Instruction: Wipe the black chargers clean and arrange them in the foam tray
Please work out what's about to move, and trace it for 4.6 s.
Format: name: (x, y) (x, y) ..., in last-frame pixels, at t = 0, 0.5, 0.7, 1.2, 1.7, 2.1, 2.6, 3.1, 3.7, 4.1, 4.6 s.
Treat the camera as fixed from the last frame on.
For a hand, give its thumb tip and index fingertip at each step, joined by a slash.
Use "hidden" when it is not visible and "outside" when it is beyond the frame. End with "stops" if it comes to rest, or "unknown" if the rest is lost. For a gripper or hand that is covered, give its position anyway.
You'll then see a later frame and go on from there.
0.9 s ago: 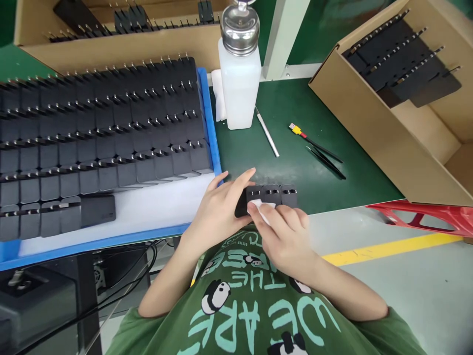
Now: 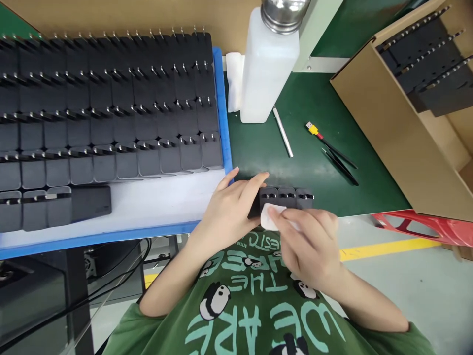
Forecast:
white cleaning cloth: (272, 217) (304, 214) (266, 218) (307, 209) (349, 207) (326, 188) (273, 186) (296, 186) (315, 209) stops
left hand: (261, 206)/(269, 177) (258, 209)/(269, 181) (259, 206)/(270, 179) (283, 220)/(293, 173) (294, 225)/(294, 173) (303, 231)/(319, 224) (296, 224)/(308, 224) (298, 225)/(312, 223) (300, 220)/(307, 220) (302, 219)/(306, 219) (290, 223)/(292, 178)
right hand: (290, 229)/(271, 216) (311, 231)/(292, 212) (287, 239)/(268, 219) (308, 224)/(303, 207) (349, 207)/(343, 190) (336, 186)/(322, 180) (271, 187)/(276, 190) (299, 188)/(309, 189) (315, 202)/(322, 211) (309, 201)/(319, 207) (312, 204)/(321, 211)

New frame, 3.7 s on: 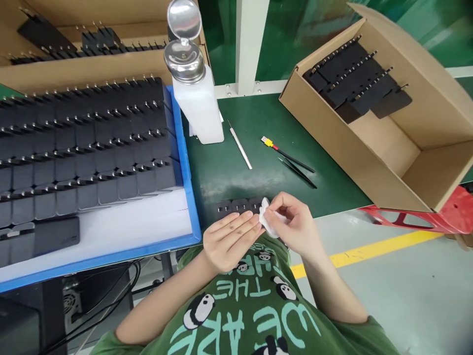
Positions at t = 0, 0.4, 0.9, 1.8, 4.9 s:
white cleaning cloth: (267, 217) (264, 215) (265, 218) (242, 227) (252, 190)
left hand: (257, 229)/(260, 229) (258, 228)/(260, 228) (249, 233)/(243, 191) (236, 221)/(243, 198) (253, 197)/(251, 194)
right hand: (266, 210)/(274, 218) (261, 210)/(271, 215) (262, 213)/(274, 218) (237, 219)/(259, 203) (277, 207)/(280, 206)

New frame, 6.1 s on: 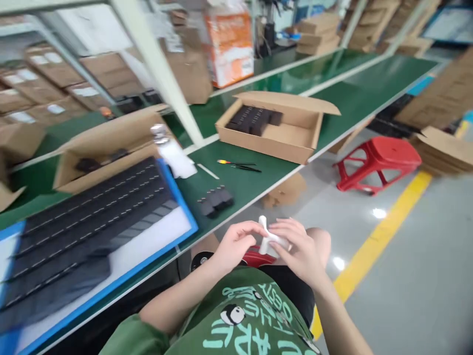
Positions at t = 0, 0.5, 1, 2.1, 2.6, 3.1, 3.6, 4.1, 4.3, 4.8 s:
white cleaning cloth: (269, 238) (183, 175) (159, 141) (213, 213) (212, 214) (210, 215) (235, 190) (226, 192) (229, 194) (225, 182)
left hand: (254, 243)/(267, 238) (127, 262)/(138, 261) (103, 287)/(122, 282) (206, 216)/(195, 187) (212, 212)/(199, 187) (215, 207)/(202, 181) (218, 204)/(208, 183) (222, 197)/(218, 187) stops
right hand: (272, 244)/(269, 235) (173, 168)/(183, 172) (159, 145)/(163, 149) (218, 216)/(209, 211) unknown

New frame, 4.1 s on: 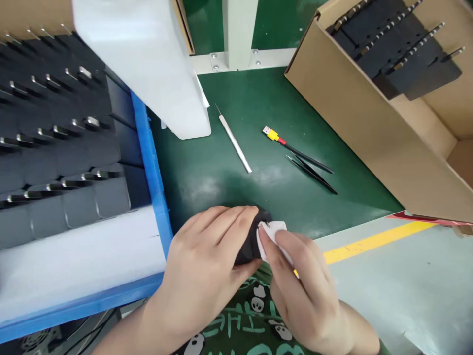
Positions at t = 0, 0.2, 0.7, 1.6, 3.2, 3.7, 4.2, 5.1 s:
white cleaning cloth: (271, 238) (275, 247) (282, 223) (284, 219) (270, 211) (226, 225) (271, 212) (398, 348)
bunch of three black chargers: (250, 237) (253, 238) (256, 239) (263, 245) (238, 242) (232, 236) (236, 231) (248, 245)
left hand: (256, 240)/(257, 214) (256, 239)/(257, 213) (261, 238)/(257, 213) (255, 242)/(256, 220) (269, 318)/(287, 297) (265, 278)/(284, 257) (265, 276)/(283, 256) (263, 250)/(246, 222)
right hand: (289, 274)/(266, 243) (284, 268)/(265, 237) (301, 228)/(277, 226) (303, 226)/(276, 230) (294, 207)/(255, 216) (233, 232)/(235, 244) (291, 208)/(265, 228) (361, 303)/(371, 329)

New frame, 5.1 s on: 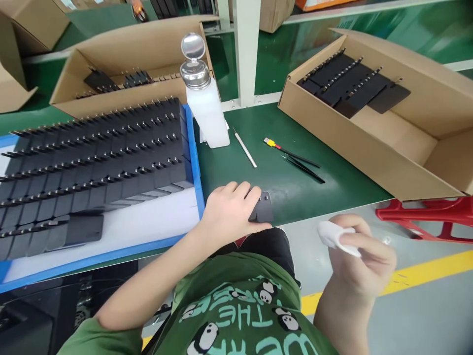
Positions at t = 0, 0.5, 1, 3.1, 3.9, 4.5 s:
white cleaning cloth: (336, 237) (245, 224) (245, 223) (275, 196) stops
black tweezers: (305, 170) (305, 170) (305, 170) hidden (311, 279) (312, 281)
left hand: (266, 221)/(253, 198) (242, 208)/(248, 194) (239, 206)/(247, 192) (241, 215)/(244, 190) stops
right hand: (331, 238)/(328, 238) (256, 233)/(243, 226) (262, 238)/(244, 226) unknown

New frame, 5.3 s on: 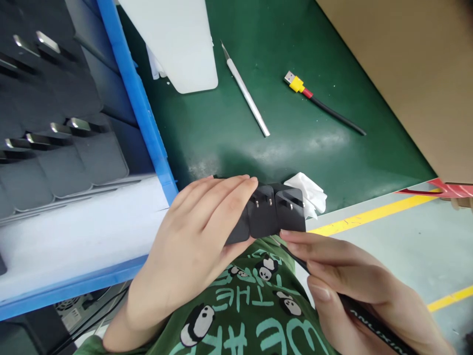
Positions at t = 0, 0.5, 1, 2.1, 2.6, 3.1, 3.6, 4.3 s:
white cleaning cloth: (309, 194) (309, 194) (309, 194) (309, 194) (309, 194) (309, 194) (309, 194) (344, 198)
bunch of three black chargers: (263, 211) (263, 212) (263, 212) (263, 211) (262, 211) (261, 213) (263, 221) (268, 208)
black tweezers: (355, 310) (353, 307) (352, 308) (352, 307) (354, 310) (462, 316) (341, 166) (363, 155)
left hand: (250, 221)/(255, 184) (250, 223)/(255, 186) (250, 225)/(256, 186) (249, 225)/(256, 186) (249, 223)/(258, 186) (252, 223)/(254, 181) (270, 280)/(269, 278) (287, 221)/(271, 191)
right hand: (313, 273)/(304, 277) (315, 273)/(300, 272) (311, 277)/(302, 279) (309, 274)/(301, 275) (308, 274)/(304, 278) (343, 260)/(330, 243) (359, 160)/(338, 134) (336, 198)/(324, 194)

